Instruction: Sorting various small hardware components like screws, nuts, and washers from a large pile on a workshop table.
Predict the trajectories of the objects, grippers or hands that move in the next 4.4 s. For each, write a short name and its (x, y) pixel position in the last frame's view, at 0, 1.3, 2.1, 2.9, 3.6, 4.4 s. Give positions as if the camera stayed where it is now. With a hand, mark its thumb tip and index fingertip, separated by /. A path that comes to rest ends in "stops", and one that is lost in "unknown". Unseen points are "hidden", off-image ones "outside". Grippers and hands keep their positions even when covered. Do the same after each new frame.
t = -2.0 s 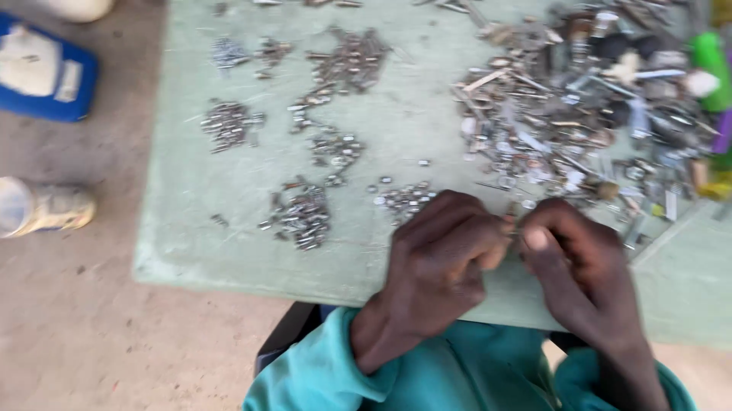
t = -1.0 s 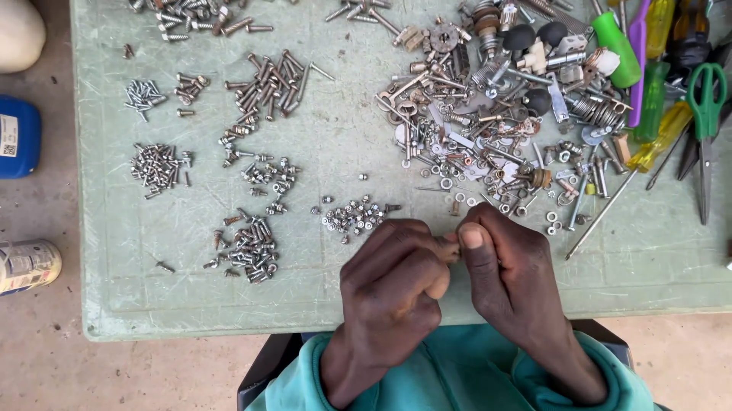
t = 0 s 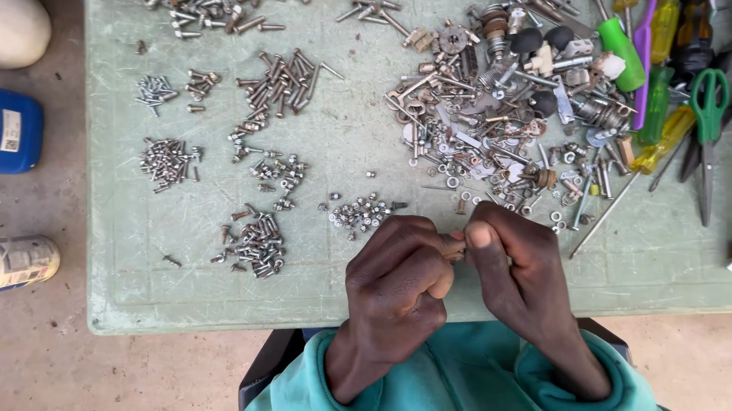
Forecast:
small bolt with nuts: (463, 245) (453, 238) (434, 240) (387, 249) hidden hidden
left hand: (425, 276)/(431, 292) (402, 265)/(417, 283) (398, 262)/(404, 286) (351, 285)/(349, 297) (212, 172)/(243, 145) (212, 171)/(223, 146)
right hand: (478, 231)/(479, 263) (467, 226)/(461, 247) (451, 237)/(449, 239) (398, 238)/(405, 251) (584, 134)/(585, 148) (488, 97)/(488, 86)

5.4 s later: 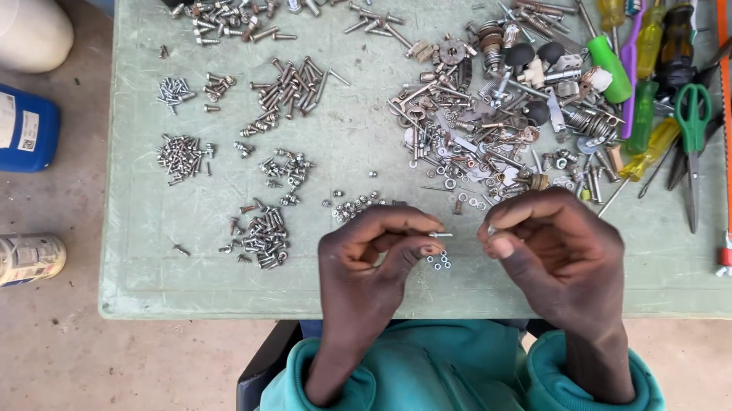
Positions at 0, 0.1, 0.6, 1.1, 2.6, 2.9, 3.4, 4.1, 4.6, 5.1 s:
small silver bolt: (440, 234) (457, 242) (464, 246) (463, 252) (447, 264) (447, 261) (453, 256) (442, 254) stops
small hex nut: (491, 231) (475, 239) (471, 245) (473, 250) (458, 263) (458, 260) (463, 256) (450, 256) stops
left hand: (435, 235)/(431, 227) (447, 239)/(448, 235) (448, 236)/(451, 250) (447, 241)/(458, 264) (434, 257)/(447, 276) (436, 253)/(445, 275) (438, 251)/(444, 273) (432, 251)/(434, 276) (423, 255)/(424, 284) (417, 261)/(420, 285)
right hand: (494, 240)/(501, 223) (482, 248)/(484, 230) (478, 253)/(480, 238) (480, 254)/(473, 242) (473, 253)/(473, 264) (473, 249)/(468, 258) (480, 249)/(469, 259) (465, 258)/(460, 255) (459, 241)/(459, 264) (459, 256)/(452, 256)

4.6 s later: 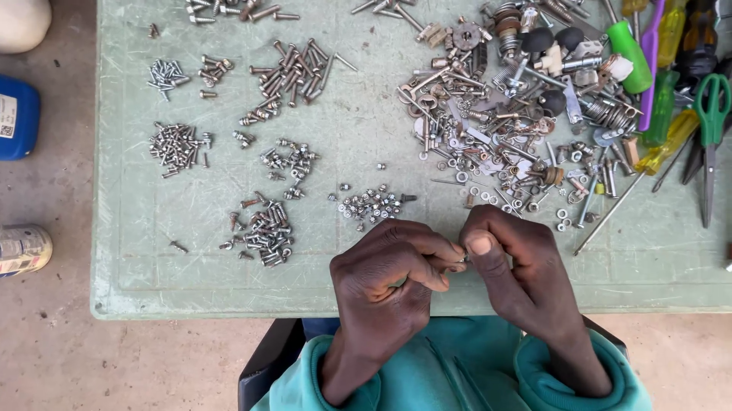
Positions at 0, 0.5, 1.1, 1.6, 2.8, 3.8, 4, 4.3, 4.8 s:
small silver bolt: (463, 258) (461, 259) (450, 261) (438, 266) hidden (246, 130) stops
small steel bolt: (248, 120) (248, 120) (248, 120) (248, 120) hidden (415, 212) (434, 252) (413, 254) (410, 250)
small hex nut: (465, 257) (463, 259) (453, 261) (442, 265) hidden hidden hidden hidden hidden
left hand: (439, 254)/(442, 286) (431, 259)/(438, 287) (417, 268)/(427, 291) (411, 270)/(417, 294) (215, 144)/(230, 123) (407, 211)/(410, 207) (427, 248)/(429, 251) (413, 255)/(410, 260) (407, 253)/(409, 259)
right hand: (479, 240)/(475, 262) (478, 255)/(468, 254) (466, 254)/(458, 251) (447, 247)/(448, 270) (531, 194)/(517, 206) (534, 143)/(533, 139) (479, 123)/(462, 118) (478, 102)/(443, 91) (445, 120)/(430, 107)

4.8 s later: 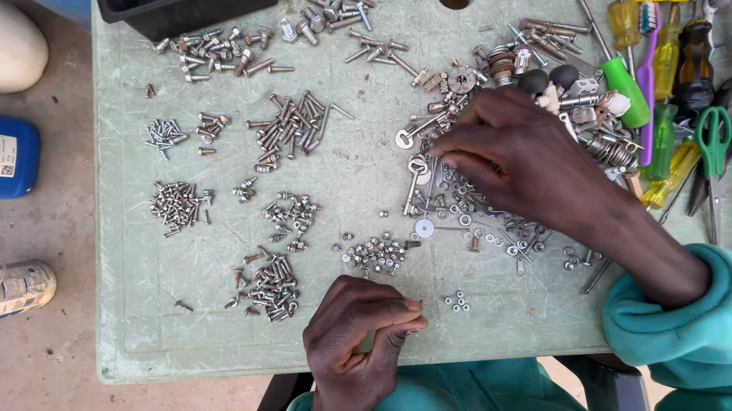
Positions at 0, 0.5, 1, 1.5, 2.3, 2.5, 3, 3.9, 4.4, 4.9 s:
small steel bolt: (420, 308) (415, 311) (444, 295) (473, 293) (484, 306) (486, 306) (487, 306) hidden hidden hidden
small hex nut: hidden hidden (511, 241) (479, 280) (491, 298) (494, 298) (492, 301) hidden hidden hidden
left hand: (417, 311)/(419, 317) (408, 312)/(411, 314) (442, 296)/(438, 287) (452, 287)/(463, 292) (462, 292)/(472, 307) (463, 295)/(477, 306) (462, 294)/(475, 305) (460, 296)/(475, 314) stops
right hand: (445, 164)/(429, 152) (426, 157)/(427, 147) (526, 237)/(528, 228) (487, 288)/(484, 271) (501, 297)/(494, 290) (518, 298)/(495, 291) (511, 307)/(491, 287) (496, 295)/(495, 309) (496, 286)/(514, 315) (506, 306)/(504, 324)

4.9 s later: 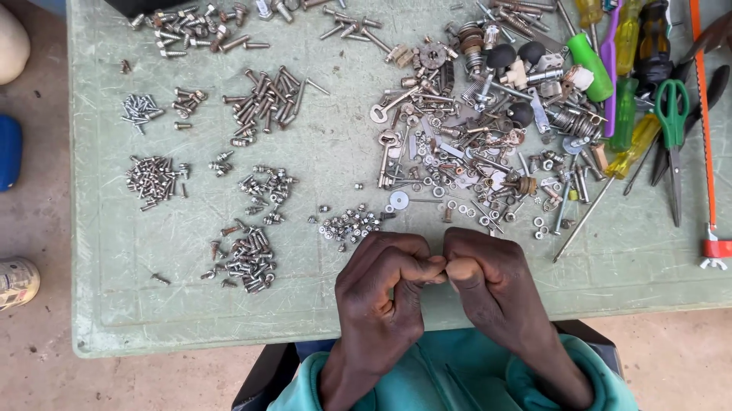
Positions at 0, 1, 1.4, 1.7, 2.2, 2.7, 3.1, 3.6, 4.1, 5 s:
small steel bolt: hidden hidden hidden (447, 264) (429, 263) (410, 261) (327, 220) (242, 177) stops
thin silver bolt: hidden hidden hidden hidden hidden hidden hidden hidden (365, 242) (404, 247)
left hand: (425, 259)/(437, 275) (413, 261)/(427, 274) (412, 261)/(428, 273) (416, 260)/(431, 274) (419, 260)/(431, 274) (377, 257)/(387, 274) (235, 213)/(236, 195) (234, 242)/(242, 228) (355, 253)/(366, 241) (389, 250)/(401, 252)
right hand: (460, 264)/(466, 288) (450, 262)/(452, 271) (448, 262)/(455, 274) (461, 267)/(447, 261) (448, 253)/(452, 273) (443, 239)/(446, 260) (444, 87)/(444, 85) (453, 78)/(450, 91) (493, 100)/(507, 91) (475, 106)/(456, 93)

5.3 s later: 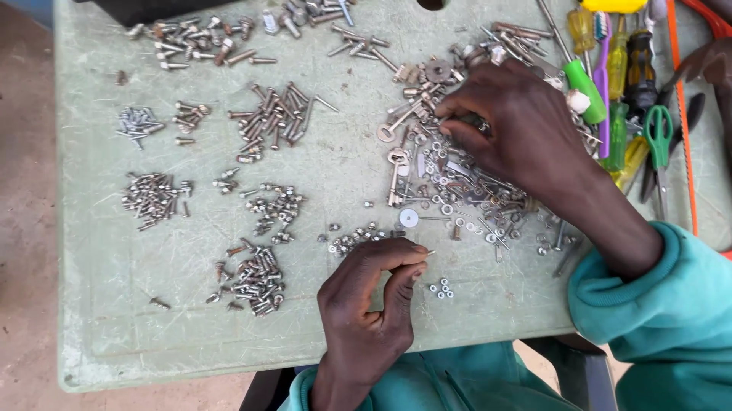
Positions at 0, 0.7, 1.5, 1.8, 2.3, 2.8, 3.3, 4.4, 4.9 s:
thin silver bolt: (429, 253) (429, 257) (422, 262) (438, 249) (486, 181) (463, 183) (485, 208) (472, 212) (478, 225)
small hex nut: hidden hidden hidden (495, 94) (512, 154) (470, 179) (487, 205) (480, 209) hidden
left hand: (413, 261)/(422, 259) (411, 259)/(421, 260) (410, 267)/(411, 263) (424, 257)/(429, 248) (480, 187)/(476, 174) (461, 191)/(457, 184) (457, 218)/(478, 217) (456, 216)/(464, 213) (460, 233)/(476, 232)
right hand: (443, 133)/(445, 117) (450, 134)/(439, 122) (458, 142)/(442, 136) (505, 98)/(502, 99) (522, 169)/(506, 145) (478, 191)/(467, 170) (497, 183)/(493, 220) (493, 199)/(471, 212) (476, 197)/(500, 231)

